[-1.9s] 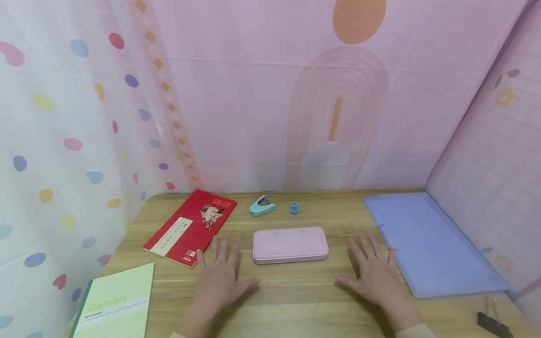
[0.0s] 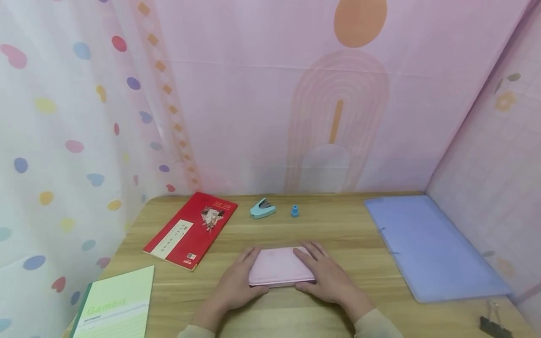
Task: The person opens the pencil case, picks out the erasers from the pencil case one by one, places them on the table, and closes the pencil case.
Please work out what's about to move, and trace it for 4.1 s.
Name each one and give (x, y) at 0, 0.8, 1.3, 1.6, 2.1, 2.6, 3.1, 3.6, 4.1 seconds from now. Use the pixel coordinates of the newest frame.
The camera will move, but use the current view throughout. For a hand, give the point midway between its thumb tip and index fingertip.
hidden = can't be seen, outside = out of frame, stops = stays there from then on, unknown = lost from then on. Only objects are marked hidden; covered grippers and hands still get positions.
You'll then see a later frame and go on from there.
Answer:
pink pencil case: (282, 266) (282, 266) (282, 265) (283, 266) (286, 265) (286, 259) (286, 252) stops
left hand: (253, 265) (254, 265) (254, 264) (253, 264) (250, 261) (246, 254) (255, 264) (255, 265) (251, 269)
right hand: (281, 265) (281, 266) (281, 267) (281, 266) (300, 254) (307, 232) (305, 228) (300, 247) (294, 265)

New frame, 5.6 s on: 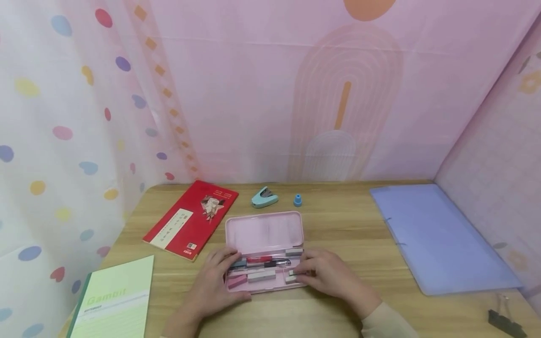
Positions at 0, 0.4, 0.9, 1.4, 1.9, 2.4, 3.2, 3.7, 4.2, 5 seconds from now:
small white eraser: (292, 272) (289, 273) (286, 276) (312, 264) (331, 255) (337, 254) (328, 222) stops
right hand: (283, 276) (281, 275) (280, 280) (281, 280) (319, 255) (323, 251) (316, 221) (315, 221) (318, 219) (287, 273)

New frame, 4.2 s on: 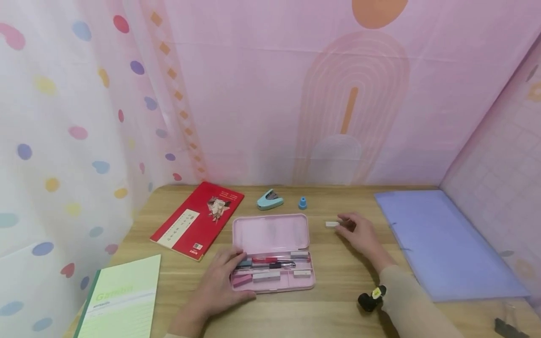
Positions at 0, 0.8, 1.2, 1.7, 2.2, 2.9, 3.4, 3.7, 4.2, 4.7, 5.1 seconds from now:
small white eraser: (302, 273) (302, 273) (298, 278) (296, 280) (334, 268) (337, 265) (337, 266) (336, 265) (333, 247) (333, 236) (334, 236)
left hand: (241, 270) (242, 270) (243, 270) (241, 270) (234, 269) (235, 270) (232, 274) (230, 281) stops
right hand: (322, 221) (292, 274) (290, 276) (291, 276) (323, 267) (324, 267) (326, 267) (326, 266) (321, 248) (321, 236) (321, 235)

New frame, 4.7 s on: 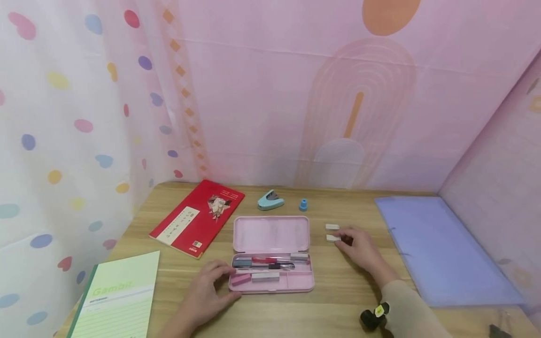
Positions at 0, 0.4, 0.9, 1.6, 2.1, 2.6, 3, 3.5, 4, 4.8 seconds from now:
light grey eraser: (299, 256) (299, 256) (299, 256) (299, 256) (296, 257) (301, 251) (340, 272) (344, 271) (338, 252) (336, 249)
right hand: (321, 238) (321, 237) (321, 236) (319, 233) (285, 255) (291, 252) (326, 267) (329, 270) (322, 250) (321, 247)

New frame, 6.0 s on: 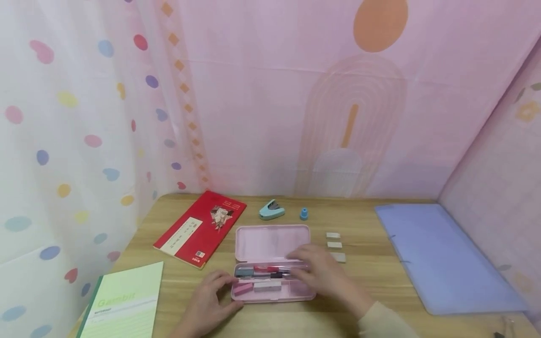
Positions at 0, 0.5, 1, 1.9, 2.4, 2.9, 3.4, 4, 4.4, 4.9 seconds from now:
dark teal eraser: (244, 272) (244, 272) (267, 270) (347, 285) (347, 284) (340, 272) stops
right hand: (277, 262) (235, 271) (262, 267) (336, 278) (334, 282) (327, 270) (327, 271) (325, 267) (269, 283) (260, 282)

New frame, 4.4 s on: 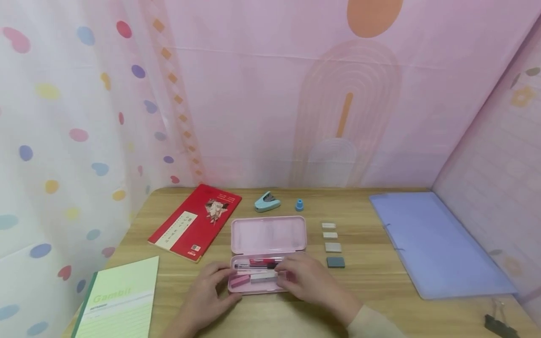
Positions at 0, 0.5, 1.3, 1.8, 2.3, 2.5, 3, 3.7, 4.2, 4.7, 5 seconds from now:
long white eraser: (263, 277) (262, 278) (344, 292) (344, 287) (344, 283) (344, 280) stops
right hand: (266, 275) (256, 275) (333, 285) (331, 287) (332, 282) (332, 280) (330, 276) (331, 277) (331, 275) (254, 278) (230, 280)

